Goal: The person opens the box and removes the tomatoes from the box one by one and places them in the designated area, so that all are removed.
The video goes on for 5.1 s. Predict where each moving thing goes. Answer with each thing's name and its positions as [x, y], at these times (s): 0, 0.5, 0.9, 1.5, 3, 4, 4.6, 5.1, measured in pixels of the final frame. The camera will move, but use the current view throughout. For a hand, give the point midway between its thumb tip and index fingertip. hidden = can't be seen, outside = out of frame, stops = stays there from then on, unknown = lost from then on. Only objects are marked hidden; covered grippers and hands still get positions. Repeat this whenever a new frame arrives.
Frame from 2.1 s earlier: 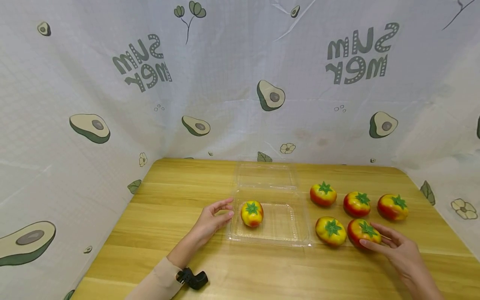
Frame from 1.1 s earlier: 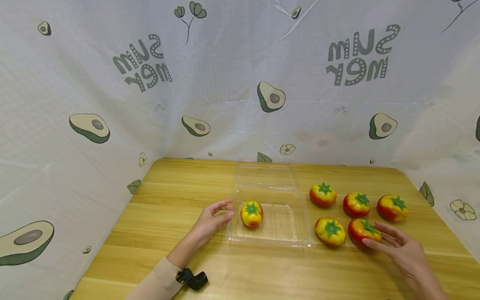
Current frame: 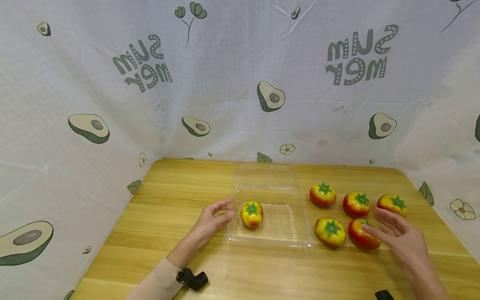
right hand: [380, 216] [364, 212] [350, 207] [327, 208] [278, 209] [264, 211] [261, 212] [259, 213]

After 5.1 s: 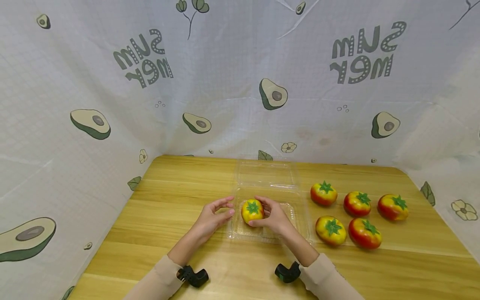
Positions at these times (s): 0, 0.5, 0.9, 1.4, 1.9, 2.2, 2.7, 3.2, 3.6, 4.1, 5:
yellow-red tomato: [253, 212] [254, 210] [258, 209] [262, 209] [266, 208] [269, 207] [273, 205] [280, 203] [285, 203] [292, 203] [307, 202]
right hand: [260, 212] [263, 209] [266, 207] [272, 208] [276, 206] [278, 205] [284, 202] [290, 200] [295, 200] [304, 199] [320, 199]

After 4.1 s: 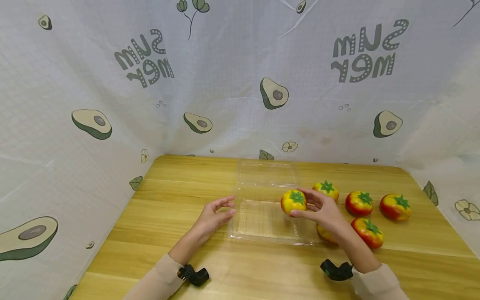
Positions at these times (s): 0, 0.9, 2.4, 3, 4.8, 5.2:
yellow-red tomato: [293, 203] [308, 202] [337, 202] [352, 203] [396, 215] [398, 219]
right hand: [305, 199] [321, 198] [351, 199] [367, 199] [417, 210] [421, 214]

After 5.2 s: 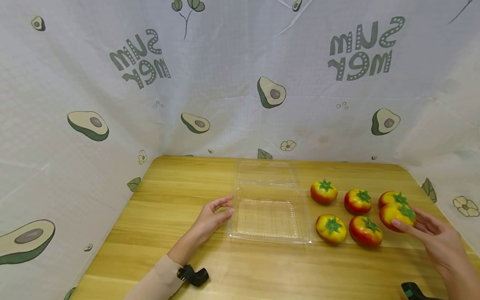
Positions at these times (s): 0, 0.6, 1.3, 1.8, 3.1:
yellow-red tomato: [397, 217] [400, 224] [401, 229] [399, 231] [403, 235]
right hand: [419, 211] [421, 217] [421, 225] [419, 226] [418, 222]

